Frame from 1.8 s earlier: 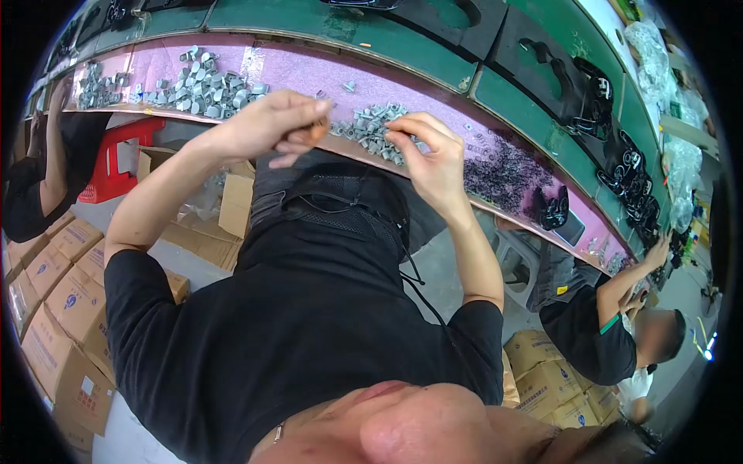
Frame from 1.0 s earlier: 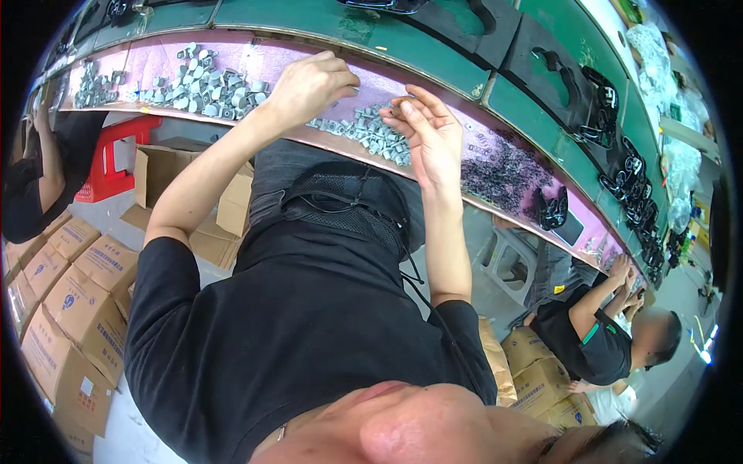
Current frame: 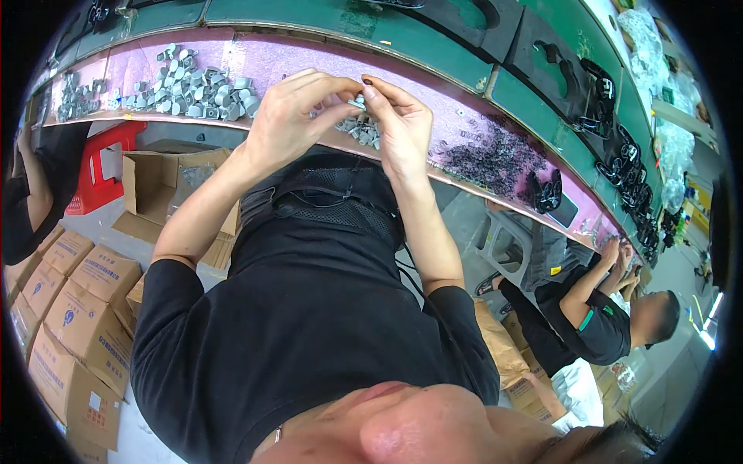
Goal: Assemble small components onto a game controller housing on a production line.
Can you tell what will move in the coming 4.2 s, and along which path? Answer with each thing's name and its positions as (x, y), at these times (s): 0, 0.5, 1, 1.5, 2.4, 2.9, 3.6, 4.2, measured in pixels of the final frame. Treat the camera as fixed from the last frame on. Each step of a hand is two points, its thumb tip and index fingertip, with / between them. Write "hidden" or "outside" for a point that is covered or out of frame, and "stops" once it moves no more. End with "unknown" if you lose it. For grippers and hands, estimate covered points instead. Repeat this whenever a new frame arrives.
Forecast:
grey trigger cap: hidden hidden hidden hidden (316, 67) (305, 65) (269, 62) (221, 40)
small grey plastic bracket: (359, 101) (280, 66) (238, 70) (213, 67) (294, 93) (287, 80) (236, 76) (166, 55)
small metal spring: (365, 88) (290, 56) (246, 52) (214, 54) hidden hidden hidden hidden
left hand: (351, 110)/(358, 86) (280, 79)/(286, 54) (240, 82)/(240, 56) (205, 80)/(205, 59) (305, 105)/(312, 81) (291, 94)/(290, 81) (253, 87)/(251, 74) (215, 64)/(203, 22)
right hand: (366, 92)/(364, 79) (330, 81)/(334, 66) (283, 100)/(284, 90) (245, 118)/(249, 110) (332, 72)/(319, 47) (326, 68)/(314, 50) (293, 64)/(278, 49) (236, 29)/(239, 4)

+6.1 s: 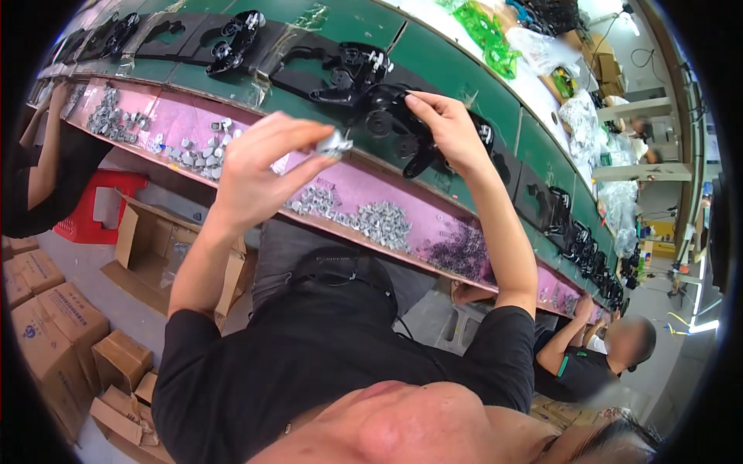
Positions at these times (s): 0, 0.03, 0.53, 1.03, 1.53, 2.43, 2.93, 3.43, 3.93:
black controller housing: (401, 125) (398, 130) (390, 165) (387, 182) (389, 194) (461, 131) (409, 109) stops
grey trigger cap: (333, 144) (345, 142) (381, 143) (377, 160) (381, 167) hidden hidden hidden hidden
left hand: (327, 159)/(328, 130) (336, 156)/(339, 128) (375, 157)/(377, 136) (363, 168)/(376, 143) (365, 175)/(368, 165) (319, 176)/(319, 170) (321, 179)/(320, 172) (314, 167)/(313, 159) (307, 186)/(310, 180)
right hand: (407, 99)/(394, 97) (406, 104)/(394, 102) (400, 146)/(395, 133) (399, 155)/(388, 148) (399, 159)/(384, 161) (466, 90)/(463, 92) (444, 182)/(441, 173) (406, 215)/(405, 209) (336, 177)/(329, 164)

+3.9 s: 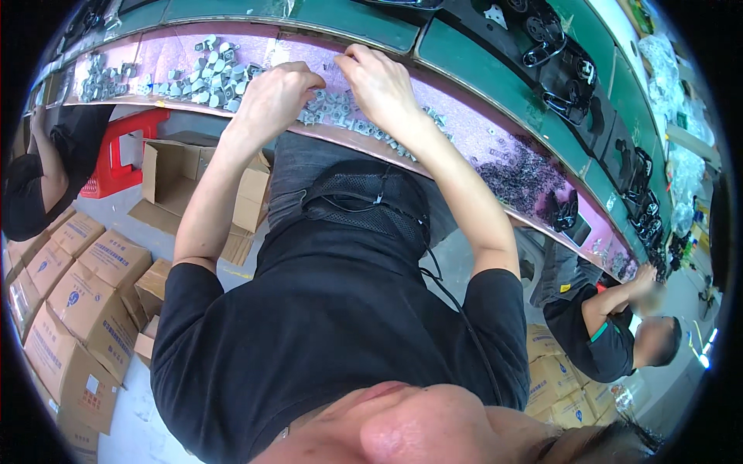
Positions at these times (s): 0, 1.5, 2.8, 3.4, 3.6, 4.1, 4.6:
grey trigger cap: hidden hidden (299, 68) (294, 90) (286, 83) (280, 77) (277, 69)
small grey plastic bracket: hidden (343, 93) (286, 107) (284, 116) (275, 109) (280, 95) (278, 86)
left hand: (312, 91)/(318, 83) (335, 100)/(341, 78) (273, 113)/(278, 97) (276, 122)/(284, 108) (268, 115)/(269, 101) (262, 103)/(259, 93) (260, 96)/(258, 84)
right hand: (351, 76)/(341, 61) (354, 73)/(340, 72) (300, 57)/(291, 55) (292, 80)/(283, 83) (296, 79)/(280, 74) (300, 75)/(286, 63) (299, 67)/(285, 56)

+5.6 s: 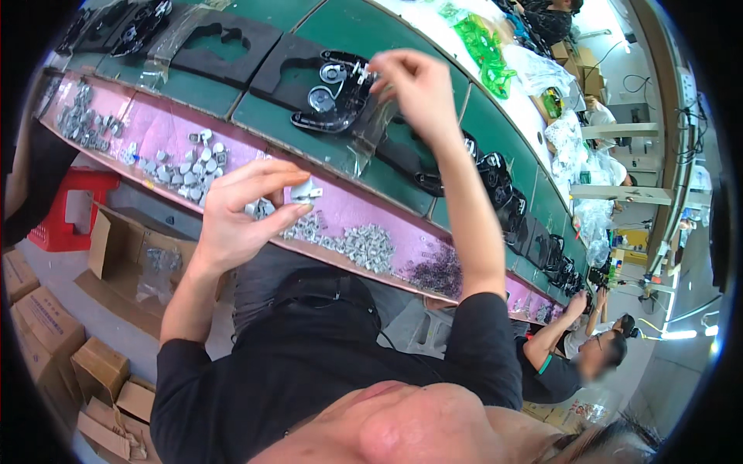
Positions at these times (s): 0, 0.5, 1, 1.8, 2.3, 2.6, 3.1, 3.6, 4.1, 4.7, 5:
black controller housing: hidden outside outside outside outside outside outside (362, 93) (373, 156) (364, 183) (361, 183)
grey trigger cap: (304, 191) (260, 186) (263, 170) (258, 169) (254, 166) (252, 165) (253, 173) (291, 139) (339, 137) (344, 172) (341, 172)
left hand: (302, 209)/(305, 177) (262, 201)/(259, 174) (267, 185)/(265, 158) (260, 183)/(257, 156) (257, 180)/(253, 154) (257, 179)/(255, 151) (256, 188)/(253, 159) (285, 159)/(279, 126) (330, 152)/(328, 125) (324, 179)/(330, 161) (324, 183)/(325, 172)
right hand: (379, 62)/(371, 67) outside outside outside outside outside outside (400, 56)/(387, 55) (398, 160)/(403, 138) (405, 177)/(394, 163) (403, 171)/(388, 169)

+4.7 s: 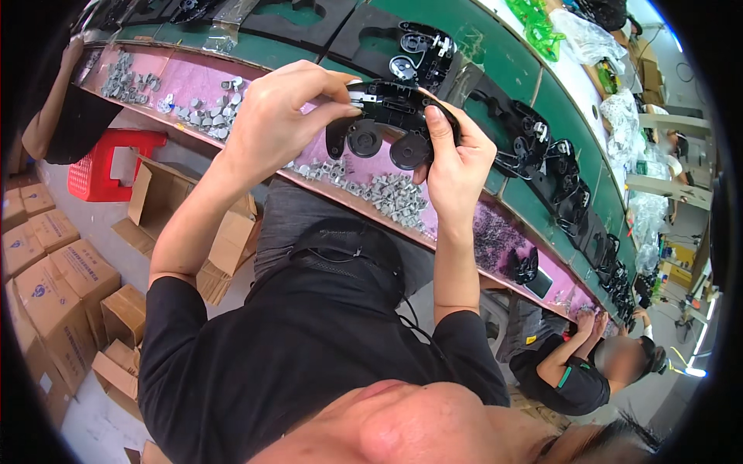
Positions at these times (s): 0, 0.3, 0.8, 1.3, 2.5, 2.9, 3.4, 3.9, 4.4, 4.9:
black controller housing: (389, 119) (385, 121) (385, 121) (302, 49) hidden hidden hidden hidden (342, 48) (342, 48)
small grey plastic bracket: hidden hidden hidden hidden hidden hidden hidden (363, 159) (358, 153) (339, 149)
small metal spring: hidden hidden hidden hidden (358, 145) (375, 156) (385, 145) (370, 144) (362, 143) hidden
left hand: (341, 108)/(345, 87) (339, 110)/(339, 99) (323, 94)/(334, 79) (295, 42)/(282, 34) (352, 146)/(352, 144) (340, 163)/(339, 158) (340, 162)/(345, 158) (356, 163)/(358, 154) (352, 160)/(354, 143) (332, 153)/(337, 138)
right hand: (429, 107)/(418, 95) (428, 103)/(415, 105) (429, 104)/(416, 120) (458, 140)/(452, 127) (355, 156)/(359, 140) (378, 155)/(380, 141) (388, 147)/(384, 134) (372, 148)/(371, 135) (366, 144)/(363, 136) (350, 139)/(345, 131)

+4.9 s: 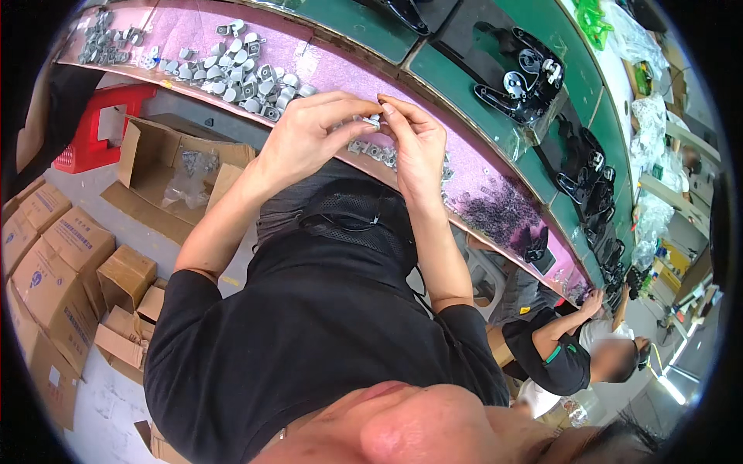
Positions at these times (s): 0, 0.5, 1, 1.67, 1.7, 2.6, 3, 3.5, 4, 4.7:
black controller housing: hidden hidden hidden hidden hidden hidden hidden outside outside (371, 2)
grey trigger cap: hidden hidden (316, 78) (337, 108) (338, 110) (338, 101) (336, 94) (304, 52) (257, 79) (293, 3)
small grey plastic bracket: (374, 119) (260, 91) (272, 96) (325, 127) (325, 129) (339, 116) hidden hidden hidden hidden
left hand: (367, 126)/(375, 108) (259, 102)/(262, 82) (267, 105)/(271, 84) (317, 132)/(332, 114) (319, 132)/(333, 115) (324, 118)/(324, 105) (325, 107)/(335, 70) (298, 74)/(299, 33) (261, 94)/(259, 63) (294, 25)/outside
right hand: (387, 108)/(381, 96) (315, 92)/(314, 77) (319, 86)/(311, 70) (343, 99)/(328, 92) (342, 101)/(327, 93) (355, 101)/(342, 88) (351, 92)/(350, 69) outside outside outside

